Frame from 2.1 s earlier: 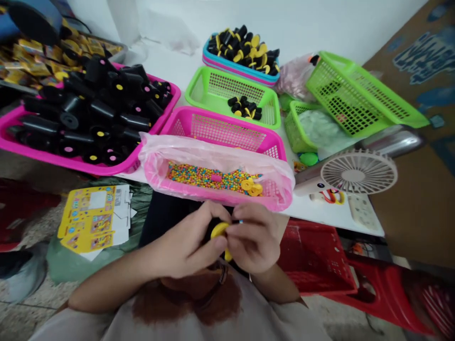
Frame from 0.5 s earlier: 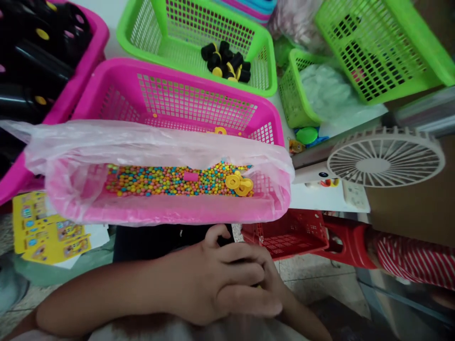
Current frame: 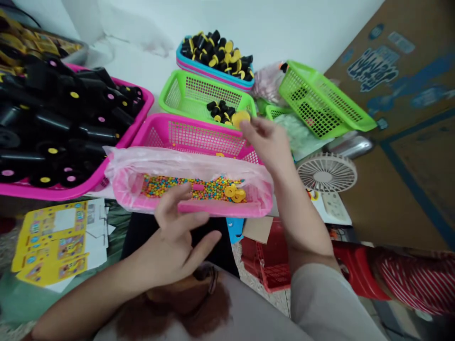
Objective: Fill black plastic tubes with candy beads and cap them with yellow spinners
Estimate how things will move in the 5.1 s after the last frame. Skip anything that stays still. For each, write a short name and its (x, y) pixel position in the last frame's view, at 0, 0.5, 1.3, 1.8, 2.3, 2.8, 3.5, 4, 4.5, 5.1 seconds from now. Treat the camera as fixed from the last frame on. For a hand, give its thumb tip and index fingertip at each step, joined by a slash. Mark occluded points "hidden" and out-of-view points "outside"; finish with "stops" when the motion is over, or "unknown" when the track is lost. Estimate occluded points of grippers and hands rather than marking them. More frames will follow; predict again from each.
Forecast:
black tube with yellow cap: (240, 119) (195, 108) stops
yellow spinner cap: hidden (240, 196) (236, 192) (227, 184) (242, 128) (247, 118) (245, 110) (233, 139) (239, 183) (240, 188)
left hand: (210, 233)/(210, 220) (155, 218)/(164, 211) (165, 216)/(178, 210) (166, 219)/(177, 209) (167, 222)/(178, 207) (167, 223)/(178, 206) (167, 221)/(179, 206) (166, 220)/(179, 207) (127, 202)/(145, 193) (103, 135)/(122, 136)
right hand: (234, 124)/(235, 131) (245, 196)/(240, 199) (227, 196)/(229, 197) (225, 191)/(235, 195) (238, 111)/(242, 121) (248, 112)/(247, 112) (247, 105)/(251, 107) (234, 143)/(234, 142) (237, 188)/(237, 188) (249, 189)/(246, 189)

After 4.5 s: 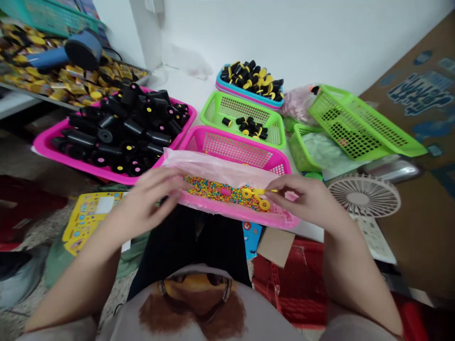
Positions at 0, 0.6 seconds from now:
left hand: (177, 192)/(189, 188) (161, 138)/(171, 140)
right hand: (268, 195)/(268, 196) (277, 200)/(274, 199)

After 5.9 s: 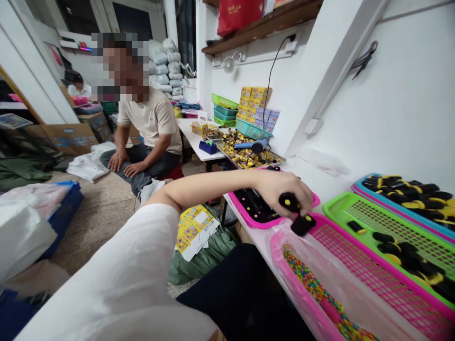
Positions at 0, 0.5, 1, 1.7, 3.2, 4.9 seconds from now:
bunch of black plastic tubes: (294, 210) (325, 289) (310, 263) (313, 269) (306, 294) (276, 243)
black plastic tube: (304, 224) hidden hidden (362, 313) (336, 338) (282, 255)
left hand: (288, 220)/(299, 227) (350, 329)/(360, 323) (342, 301)/(345, 277) (334, 302)/(357, 261) (307, 325)/(315, 293) (288, 273)/(297, 235)

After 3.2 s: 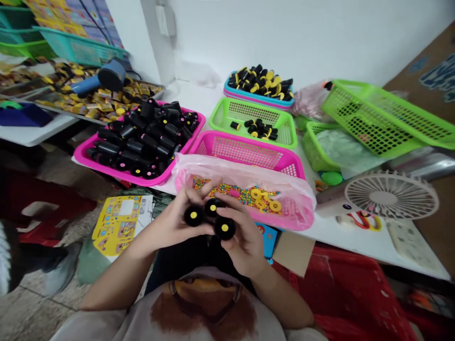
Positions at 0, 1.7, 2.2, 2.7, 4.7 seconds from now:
bunch of black plastic tubes: (204, 213) (164, 195) (157, 191) (182, 181) (176, 178)
black plastic tube: (225, 227) (175, 200) (169, 193) (192, 181) (187, 179)
left hand: (214, 232)/(207, 208) (191, 206)/(176, 172) (189, 201)/(170, 168) (203, 187)/(191, 158) (198, 183)/(183, 152)

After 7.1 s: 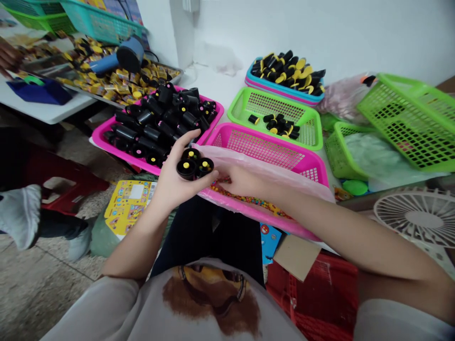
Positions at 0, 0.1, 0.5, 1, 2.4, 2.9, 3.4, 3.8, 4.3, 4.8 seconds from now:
bunch of black plastic tubes: (194, 163) (196, 163) (215, 162) (221, 162) (187, 165) (212, 168) (209, 164) (196, 176) (221, 190) (233, 209)
black plastic tube: (205, 166) (207, 166) (224, 165) (229, 163) (197, 167) (221, 170) (218, 167) (207, 178) (232, 194) (248, 215)
small pink scoop: hidden (226, 175) (237, 153) hidden hidden (222, 159) (227, 172) (230, 180) stops
yellow spinner cap: hidden hidden hidden hidden hidden hidden hidden hidden (278, 208) (260, 227)
left hand: (222, 176)/(202, 131) (221, 174)/(204, 133) (230, 173)/(224, 138) (234, 171)/(231, 141) (214, 173)/(196, 136) (223, 177)/(221, 142) (225, 173)/(218, 141) (223, 183)/(210, 145) (241, 204)/(238, 164) (263, 234)/(254, 173)
right hand: (217, 181)/(202, 180) (219, 183)/(210, 179) (236, 164)/(225, 151) (232, 154)/(208, 158) (222, 179)/(209, 182) (234, 160)/(213, 156) (240, 157)/(214, 157) (280, 207)/(275, 209) (285, 205)/(272, 207) (269, 223)/(264, 233)

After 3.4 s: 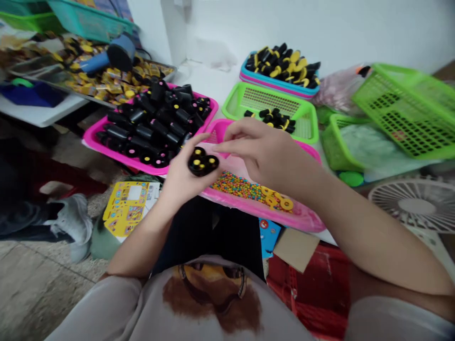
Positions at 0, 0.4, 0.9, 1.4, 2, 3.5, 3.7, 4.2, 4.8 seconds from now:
bunch of black plastic tubes: (203, 161) (189, 173) (215, 186) (228, 204) (213, 216) (241, 251) (234, 252) (205, 240) (210, 235)
black plastic tube: (212, 163) (200, 174) (227, 189) (242, 209) (229, 220) (253, 249) (247, 252) (284, 115) hidden
small pink scoop: (222, 168) (226, 177) stops
yellow spinner cap: hidden hidden (275, 202) (253, 220) (234, 228) (256, 248) (250, 251) (285, 114) hidden
left hand: (219, 169)/(211, 136) (217, 179)/(201, 141) (236, 198)/(231, 159) (258, 227)/(247, 166) (244, 243)/(232, 178) (250, 278)/(267, 218) (244, 281)/(260, 220) (220, 236)/(218, 202) (229, 242)/(223, 210)
right hand: (233, 152)/(206, 153) (277, 201)/(272, 203) (281, 199)/(269, 201) (263, 216)/(256, 225) (232, 239)/(222, 228) (256, 246)/(240, 236) (247, 250)/(234, 237) (284, 110)/(296, 103) (269, 191)/(263, 186)

